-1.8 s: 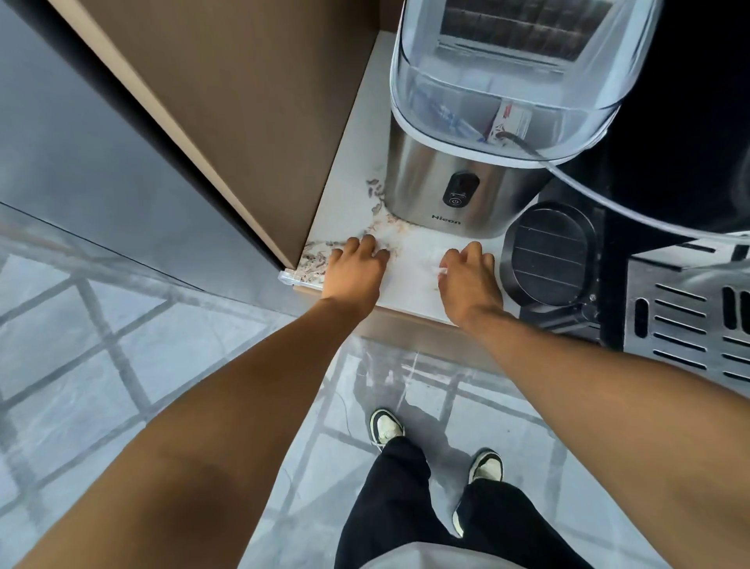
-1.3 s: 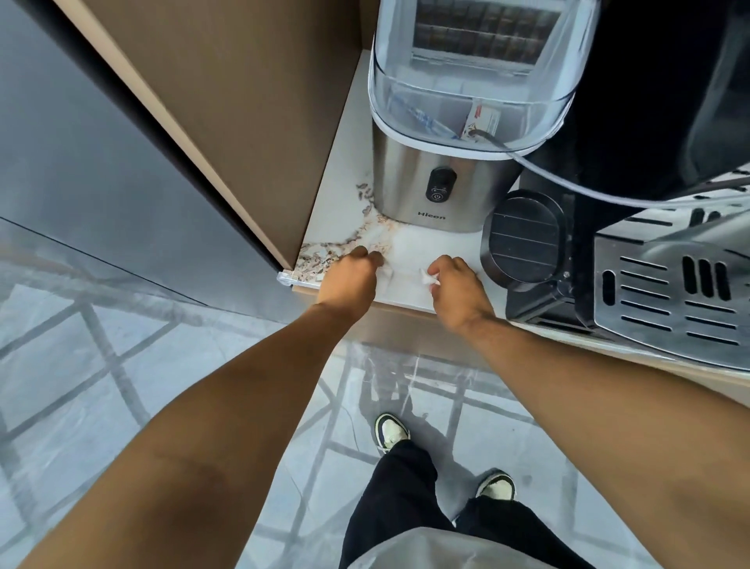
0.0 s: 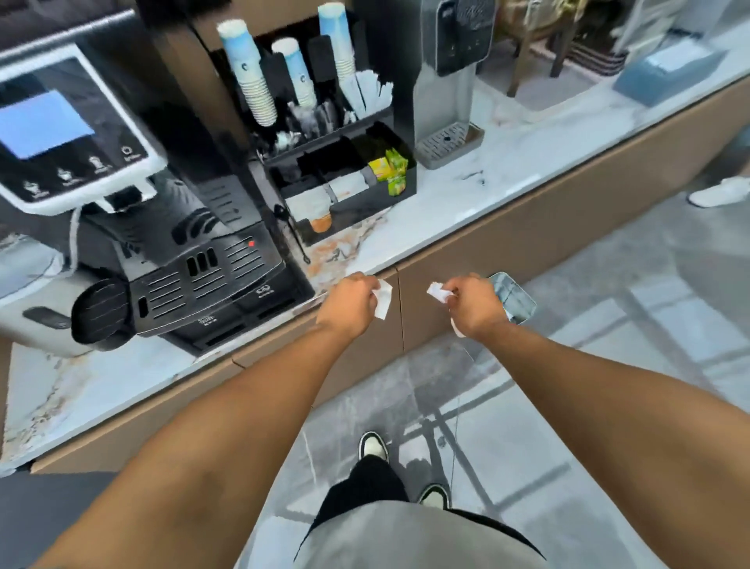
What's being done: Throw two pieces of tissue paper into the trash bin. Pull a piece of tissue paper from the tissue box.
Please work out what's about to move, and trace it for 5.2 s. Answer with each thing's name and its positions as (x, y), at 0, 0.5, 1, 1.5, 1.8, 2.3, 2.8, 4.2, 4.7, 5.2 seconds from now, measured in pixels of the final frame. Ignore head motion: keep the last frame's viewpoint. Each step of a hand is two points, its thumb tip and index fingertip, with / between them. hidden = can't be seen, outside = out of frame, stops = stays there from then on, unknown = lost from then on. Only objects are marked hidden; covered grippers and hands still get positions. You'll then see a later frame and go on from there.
small white tissue piece: (382, 299) (458, 231) (472, 180) (499, 186) (516, 205) (519, 248) (507, 299) hidden hidden hidden
small crumpled white tissue piece: (439, 292) (511, 231) (513, 181) (519, 188) (524, 206) (527, 249) (520, 291) hidden hidden hidden
left hand: (365, 294)/(377, 289) (446, 220)/(454, 218) (461, 174)/(465, 174) (490, 183)/(491, 183) (509, 207)/(508, 210) (513, 249)/(510, 251) (499, 298)/(499, 296) (508, 280)/(490, 279) (536, 237)/(507, 237) (574, 166)/(548, 162)
right hand: (456, 296)/(445, 295) (524, 231)/(514, 232) (523, 177)/(515, 180) (527, 185)/(520, 189) (534, 202)/(524, 209) (538, 245)/(530, 249) (523, 289)/(517, 291) (512, 277)/(506, 266) (544, 221)/(538, 211) (584, 168)/(584, 151)

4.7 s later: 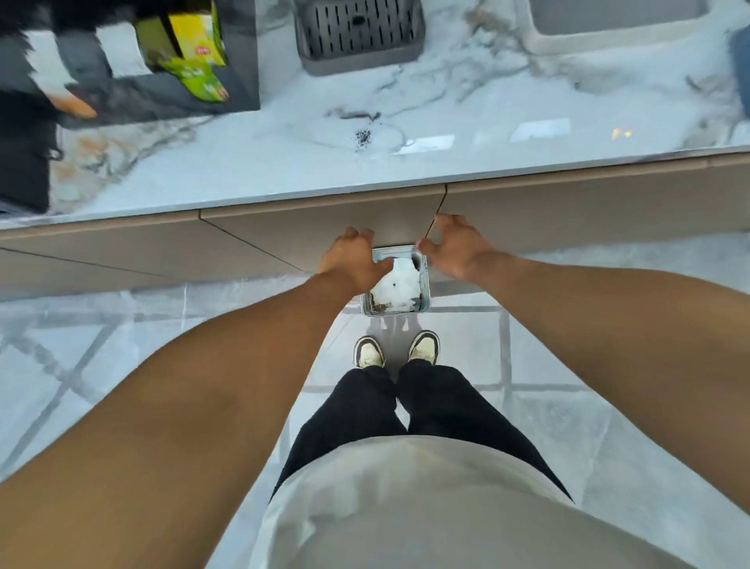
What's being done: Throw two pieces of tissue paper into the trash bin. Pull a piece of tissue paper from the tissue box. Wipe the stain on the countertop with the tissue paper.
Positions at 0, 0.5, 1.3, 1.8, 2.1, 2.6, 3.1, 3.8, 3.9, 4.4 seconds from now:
white tissue sheet: outside outside outside outside outside outside outside outside (700, 60) (469, 164)
left hand: (392, 258)/(371, 234) (463, 195)/(447, 160) outside outside outside outside outside (688, 52)/(670, 56) (639, 69)/(622, 74) (403, 184)/(397, 182)
right hand: (420, 240)/(439, 216) (482, 203)/(522, 167) outside outside outside outside outside outside outside/(747, 44) (521, 127)/(506, 126)

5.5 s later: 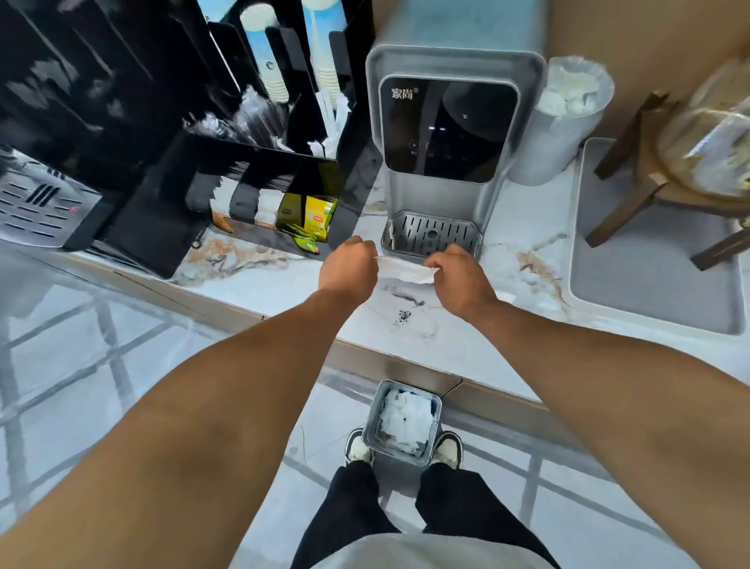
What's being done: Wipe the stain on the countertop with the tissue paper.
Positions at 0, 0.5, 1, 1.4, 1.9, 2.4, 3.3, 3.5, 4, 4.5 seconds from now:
white tissue sheet: (405, 270) (395, 273) (396, 274) (396, 275) (389, 296) (415, 273) (389, 280) (381, 302) (385, 314) (408, 310)
left hand: (365, 259)/(367, 259) (374, 269)/(380, 267) (365, 272)/(377, 262) (365, 277)/(372, 253) stops
right hand: (445, 275)/(426, 268) (405, 274)/(416, 272) (414, 273)/(418, 278) (414, 275)/(409, 272) (409, 296)/(400, 295) (432, 279)/(425, 278) (409, 282)/(401, 282) (400, 300)/(393, 299) (404, 312)/(397, 311) (423, 328)/(418, 326)

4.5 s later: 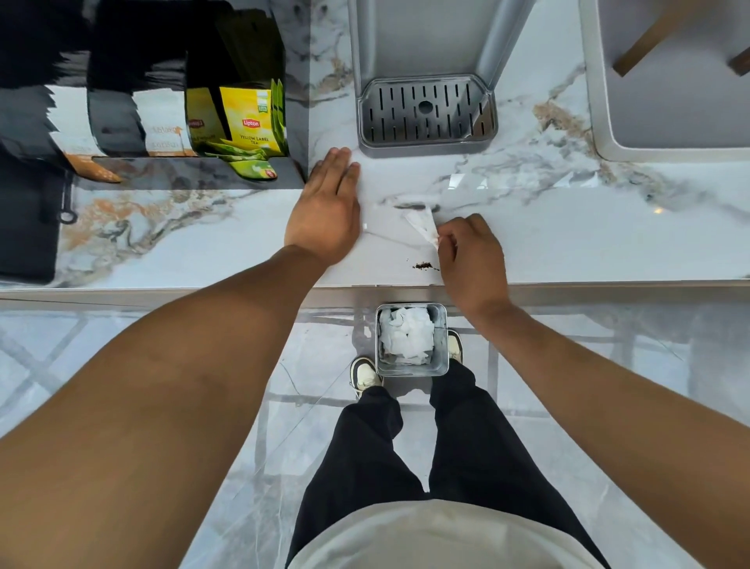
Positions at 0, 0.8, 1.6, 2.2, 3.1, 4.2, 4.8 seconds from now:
white tissue sheet: (422, 223) (378, 237) (383, 255) (404, 197) (475, 163) (354, 219) (399, 211)
left hand: (349, 196)/(349, 165) (348, 197)/(348, 166) (349, 197)/(347, 168) (349, 196)/(349, 167) (349, 197)/(349, 167) (332, 202)/(344, 164) (344, 198)/(345, 175)
right hand: (450, 239)/(441, 239) (400, 232)/(390, 235) (411, 254)/(400, 253) (433, 196)/(421, 196) (504, 180)/(491, 179) (366, 220)/(354, 220) (429, 203)/(415, 202)

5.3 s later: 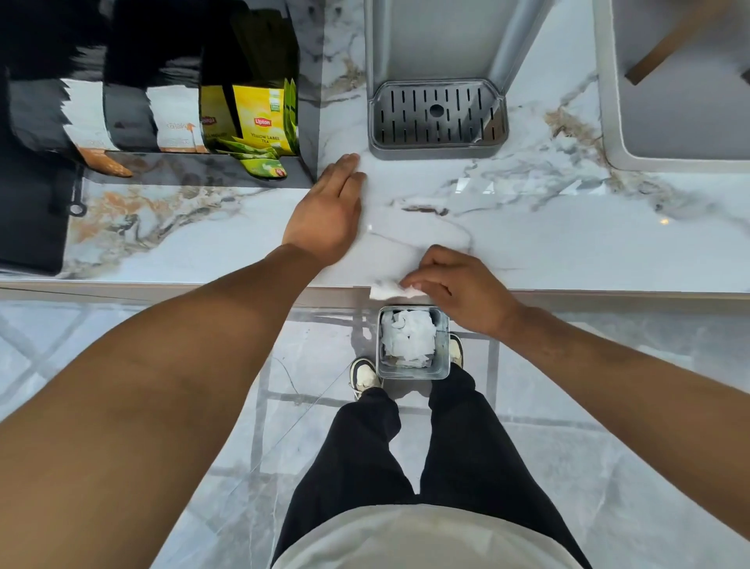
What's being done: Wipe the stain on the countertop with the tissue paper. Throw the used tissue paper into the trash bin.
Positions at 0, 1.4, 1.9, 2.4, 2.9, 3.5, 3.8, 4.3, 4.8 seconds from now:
white tissue sheet: (394, 290) (406, 231) (444, 246) (474, 311) (460, 370) (430, 353) (416, 346) (411, 336) (409, 336)
left hand: (351, 199)/(352, 175) (393, 232)/(385, 235) (429, 246)/(436, 240) (454, 300)/(458, 295) (421, 366)/(425, 375) (391, 339)/(393, 355) (384, 336)/(387, 347) (384, 335)/(388, 337) (380, 335)/(376, 327)
right hand: (419, 284)/(406, 283) (436, 233)/(421, 223) (474, 260)/(480, 235) (507, 325)/(495, 316) (500, 357)/(491, 353) (466, 333)/(475, 353) (443, 331)/(452, 348) (437, 341)/(437, 331) (444, 340)/(446, 327)

